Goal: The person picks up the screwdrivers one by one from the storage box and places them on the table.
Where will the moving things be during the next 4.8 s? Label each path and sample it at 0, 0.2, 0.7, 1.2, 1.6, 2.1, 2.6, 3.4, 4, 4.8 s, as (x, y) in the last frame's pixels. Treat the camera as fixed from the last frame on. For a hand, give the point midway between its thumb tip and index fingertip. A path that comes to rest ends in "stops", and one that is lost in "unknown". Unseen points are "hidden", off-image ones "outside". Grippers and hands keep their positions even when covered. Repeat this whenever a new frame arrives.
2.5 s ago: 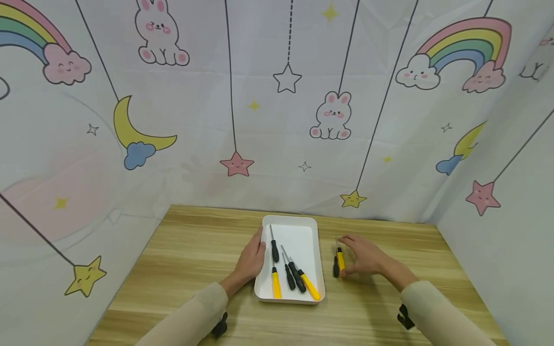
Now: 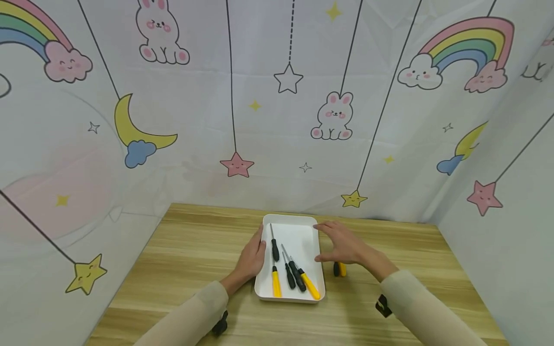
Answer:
right hand: (309, 240) (307, 240) (298, 240) (290, 240) (287, 241) (282, 243) (279, 242) (275, 244) (271, 247) (268, 248)

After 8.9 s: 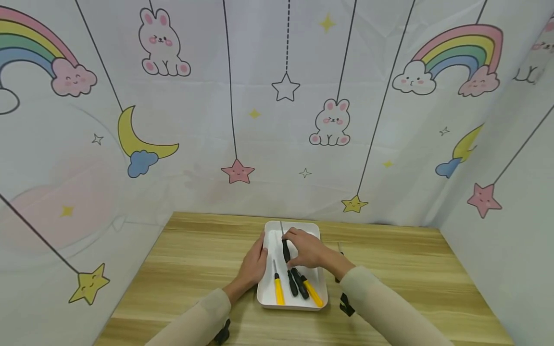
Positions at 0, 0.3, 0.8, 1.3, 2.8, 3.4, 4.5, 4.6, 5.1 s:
black-handled screwdriver: (286, 247) (285, 248) (289, 249) (295, 246) (308, 245) (310, 248) (321, 243) stops
right hand: (279, 250) (279, 251) (283, 253) (288, 250) (301, 249) (303, 251) (314, 245) stops

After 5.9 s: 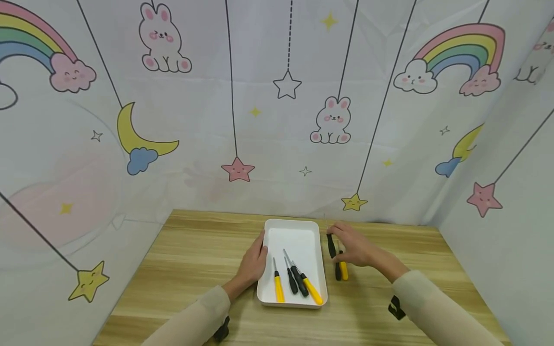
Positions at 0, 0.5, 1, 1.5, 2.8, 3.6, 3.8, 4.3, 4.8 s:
black-handled screwdriver: (331, 242) (334, 247) (339, 247) (343, 251) (347, 259) (347, 264) stops
right hand: (323, 245) (328, 248) (332, 250) (336, 253) (341, 261) (343, 266) stops

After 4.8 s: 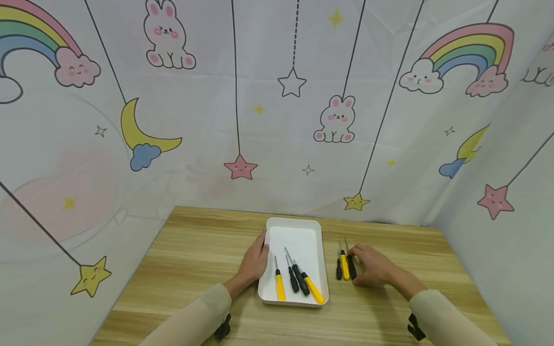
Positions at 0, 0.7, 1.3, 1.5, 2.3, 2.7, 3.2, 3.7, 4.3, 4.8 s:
right hand: (344, 267) (344, 265) (337, 259) (335, 258) (326, 256) (322, 257) (318, 259) (315, 261) (311, 267) (310, 270)

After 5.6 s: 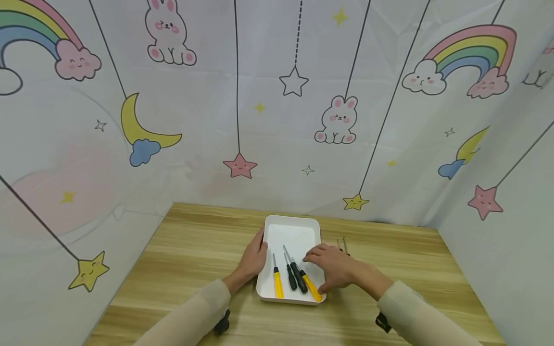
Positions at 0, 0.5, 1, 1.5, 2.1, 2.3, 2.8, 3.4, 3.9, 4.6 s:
yellow-handled screwdriver: (308, 283) (308, 283) (308, 281) (309, 281) (309, 281) (310, 280) (311, 279) (312, 278) (314, 271) (317, 268)

